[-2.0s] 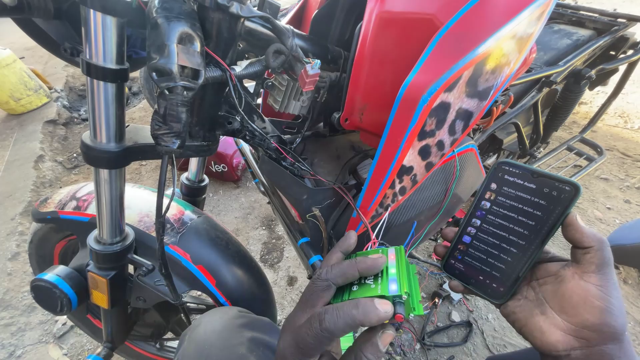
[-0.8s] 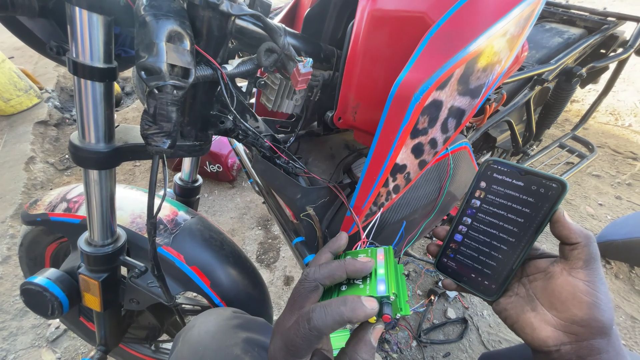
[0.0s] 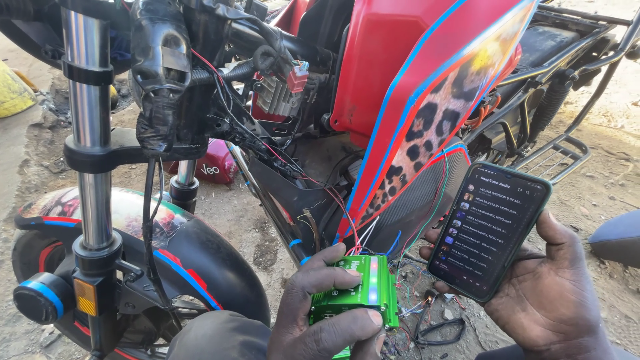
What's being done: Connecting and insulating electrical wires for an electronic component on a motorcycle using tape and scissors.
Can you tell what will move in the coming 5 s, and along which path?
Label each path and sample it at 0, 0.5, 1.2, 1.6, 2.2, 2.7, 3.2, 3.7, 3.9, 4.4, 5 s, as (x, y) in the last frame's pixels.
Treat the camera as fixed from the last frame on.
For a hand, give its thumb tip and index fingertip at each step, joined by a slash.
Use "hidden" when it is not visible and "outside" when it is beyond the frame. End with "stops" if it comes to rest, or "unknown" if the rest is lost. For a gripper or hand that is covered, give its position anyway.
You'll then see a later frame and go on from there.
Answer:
green audio amplifier module: (358, 292) (358, 291) (285, 316) (331, 284) (281, 237) (268, 239) (227, 248) (192, 257) (192, 262) (220, 277) (223, 277)
smartphone in a dark green case: (489, 232) (496, 231) (494, 232) (496, 231) (531, 279) (450, 345) (577, 272) (547, 312) (554, 298) (549, 288) (524, 245)
left hand: (384, 324)/(381, 320) (358, 331)/(340, 287) outside/(227, 301) (284, 331)/(264, 246) (249, 295)/(243, 197) (246, 292)/(236, 204) unknown
right hand: (543, 210)/(452, 212) (549, 216)/(463, 207) (547, 218)/(467, 202) (548, 213)/(466, 205) (553, 311)/(467, 267) outside/(388, 307) (603, 307)/(502, 246) (559, 343)/(447, 294) (543, 338)/(457, 285) (543, 328)/(445, 265) (562, 229)/(498, 217)

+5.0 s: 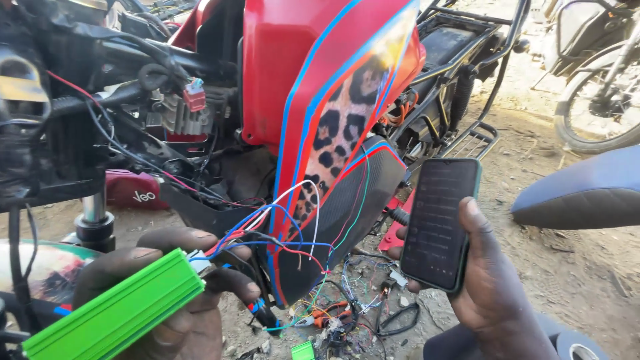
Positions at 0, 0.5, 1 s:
green audio amplifier module: (115, 315) (134, 305) (136, 306)
smartphone in a dark green case: (440, 224) (424, 210) (425, 208)
left hand: (152, 280)/(185, 249) (156, 265)/(204, 251) (155, 264)/(210, 243)
right hand: (465, 204)/(418, 202) (484, 202)/(411, 194) (435, 255)/(414, 203)

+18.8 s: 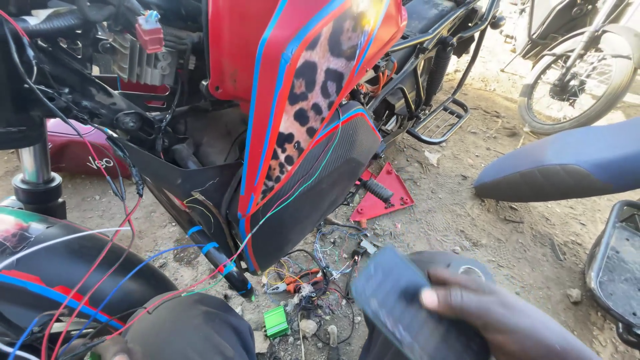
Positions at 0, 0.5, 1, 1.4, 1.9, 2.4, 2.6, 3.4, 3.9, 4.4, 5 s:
smartphone in a dark green case: (412, 308) (443, 327) (442, 331) (440, 336) stops
roll of black electrical tape: (470, 274) (470, 274) (470, 274) hidden hidden hidden hidden (492, 284) (363, 319) outside outside
thin green wire: (297, 196) (297, 196) (297, 196) (297, 196) (298, 217) (315, 219) (313, 216) (309, 212) stops
right hand: (421, 295)/(400, 288) (453, 323)/(481, 313) unknown

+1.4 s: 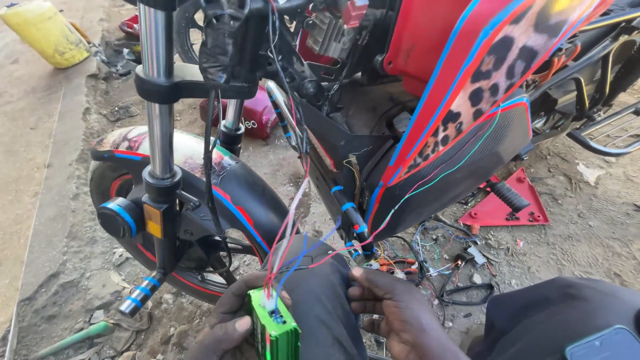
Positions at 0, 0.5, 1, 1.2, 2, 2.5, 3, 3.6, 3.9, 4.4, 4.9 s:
green audio amplifier module: (273, 326) (281, 315) (287, 309) (288, 305) (280, 306) stops
roll of black electrical tape: hidden hidden hidden hidden outside (493, 314) (364, 313) (366, 314) (370, 318) (369, 319) (365, 317)
thin green wire: (425, 190) (425, 200) (447, 206) (445, 202) (442, 196) stops
left hand: (242, 325)/(265, 278) (253, 315)/(264, 272) (273, 312)/(265, 279) (297, 302)/(281, 268) (338, 296)/(344, 296) (365, 289)/(374, 273) (383, 309)/(382, 270) (378, 346)/(383, 279) (392, 344)/(388, 286) (385, 340)/(385, 287) (379, 350)/(379, 284)
right hand: (356, 270)/(354, 279) (397, 259)/(386, 265) (412, 266)/(402, 259) (401, 270)/(398, 266) outside (502, 322)/(485, 270) (369, 336)/(373, 300) (392, 308)/(383, 305) (389, 305)/(387, 308) (395, 311)/(386, 310) (398, 312)/(387, 314)

